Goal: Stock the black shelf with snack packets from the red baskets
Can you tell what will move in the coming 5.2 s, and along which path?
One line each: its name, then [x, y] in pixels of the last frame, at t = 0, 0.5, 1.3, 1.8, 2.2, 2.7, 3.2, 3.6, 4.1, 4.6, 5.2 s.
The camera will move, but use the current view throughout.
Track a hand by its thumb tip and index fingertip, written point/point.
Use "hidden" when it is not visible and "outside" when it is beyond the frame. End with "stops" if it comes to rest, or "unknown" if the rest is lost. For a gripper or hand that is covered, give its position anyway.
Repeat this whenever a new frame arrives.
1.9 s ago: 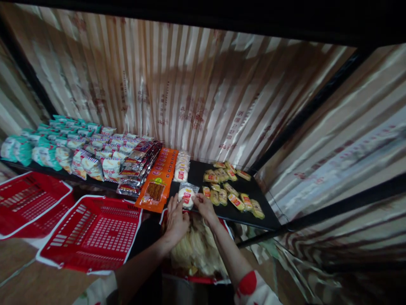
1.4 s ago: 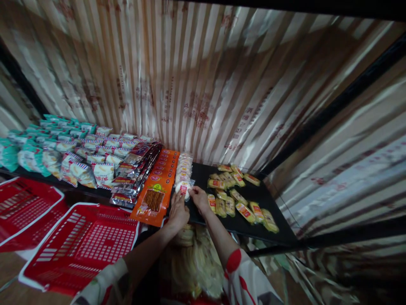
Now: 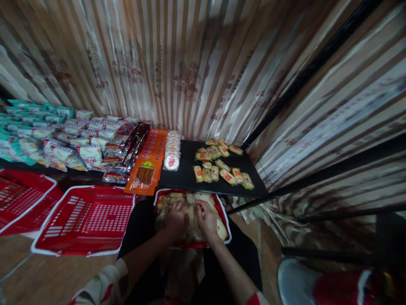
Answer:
round white rice cracker packet with red label: hidden hidden [196, 212] [194, 211] [182, 194] [173, 172] [171, 166] stops
left hand: [186, 214]/[189, 207] [193, 214]/[194, 203] [191, 216]/[194, 204] [187, 206]/[189, 204] [174, 192]/[177, 187] [172, 185]/[173, 172] [170, 182]/[172, 171] [169, 180]/[171, 169] [174, 190]/[179, 183] [189, 228]/[191, 213] [188, 229]/[191, 223]

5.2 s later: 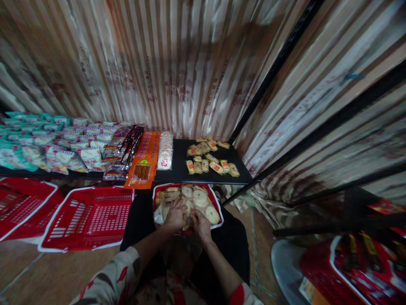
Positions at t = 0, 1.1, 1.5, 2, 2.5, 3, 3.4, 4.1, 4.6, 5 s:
round white rice cracker packet with red label: [188, 215] [195, 211] [194, 211] [185, 191] [171, 171] [167, 167] stops
left hand: [185, 215]/[187, 211] [192, 227]/[197, 209] [189, 208]/[192, 194] [184, 193]/[182, 189] [167, 178]/[165, 173] [166, 178]/[165, 167] unknown
right hand: [193, 215]/[189, 214] [198, 208]/[200, 207] [195, 204]/[197, 202] [190, 181]/[189, 184] [173, 170]/[175, 171] [172, 165]/[172, 164] [169, 165]/[168, 169] unknown

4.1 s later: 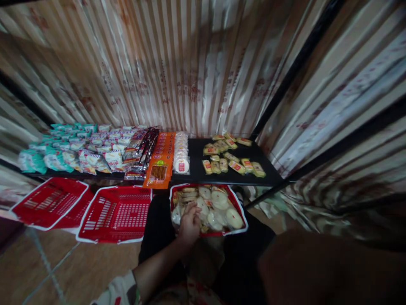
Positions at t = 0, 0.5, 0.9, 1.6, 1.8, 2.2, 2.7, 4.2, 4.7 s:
round white rice cracker packet with red label: hidden [203, 212] [202, 213] [204, 208] [208, 205] [205, 197] [187, 176] [180, 171] [180, 171]
left hand: [195, 218]/[202, 212] [192, 216]/[195, 207] [196, 210]/[200, 206] [196, 199]/[200, 194] [197, 201]/[198, 195] [195, 198]/[196, 194] unknown

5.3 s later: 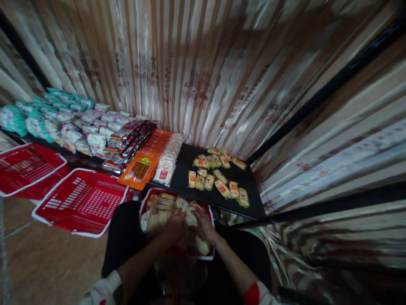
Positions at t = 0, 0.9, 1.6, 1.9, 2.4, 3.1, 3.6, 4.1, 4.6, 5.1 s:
round white rice cracker packet with red label: [191, 216] [195, 218] [199, 188] [199, 158] [192, 142] [190, 143] stops
left hand: [182, 222]/[188, 216] [187, 216]/[188, 213] [191, 193]/[192, 180] [194, 167]/[195, 157] [193, 146]/[196, 146] [192, 146]/[194, 146] [194, 145]/[195, 145] [200, 168]/[202, 163] [192, 231]/[191, 219] [192, 234]/[188, 218]
right hand: [192, 227]/[191, 212] [201, 219]/[199, 213] [203, 193]/[207, 197] [202, 160]/[205, 163] [194, 143]/[195, 146] [193, 145]/[193, 145] [195, 146]/[194, 145] [203, 160]/[200, 157] [197, 223]/[196, 214] [200, 222]/[197, 216]

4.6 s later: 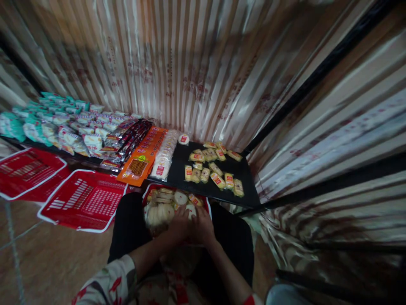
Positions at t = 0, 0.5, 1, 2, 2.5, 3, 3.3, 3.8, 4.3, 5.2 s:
round white rice cracker packet with red label: [190, 212] [189, 212] [187, 208] [187, 175] [186, 149] [189, 144] [187, 140] [185, 140] stops
left hand: [190, 222]/[190, 211] [190, 225]/[186, 211] [184, 213]/[185, 208] [186, 168]/[189, 166] [186, 159]/[187, 150] [192, 153]/[191, 145] [188, 148]/[189, 143] [188, 150]/[189, 144] [189, 152]/[189, 145] [190, 238]/[197, 228]
right hand: [195, 215]/[194, 206] [198, 214]/[195, 209] [195, 203]/[192, 206] [190, 174]/[190, 172] [188, 152]/[187, 153] [190, 147]/[192, 147] [189, 144]/[192, 145] [189, 146]/[189, 146] [191, 145]/[191, 142] [199, 235]/[197, 225]

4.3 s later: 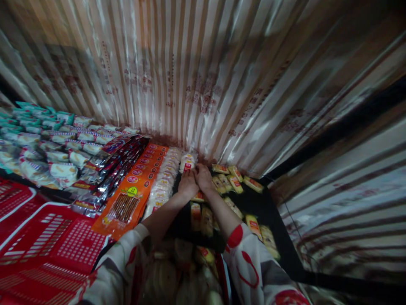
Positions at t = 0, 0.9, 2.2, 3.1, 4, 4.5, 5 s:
round white rice cracker packet with red label: hidden [201, 294] [191, 266] [197, 210] [186, 175] stops
left hand: [193, 182]/[194, 172] outside [181, 251]/[184, 236] [192, 225]/[193, 207] unknown
right hand: [196, 171]/[196, 166] outside/[206, 299] [194, 270]/[191, 252] [196, 202]/[196, 201] [193, 173]/[192, 172] [193, 173]/[195, 170] [198, 185]/[194, 176]

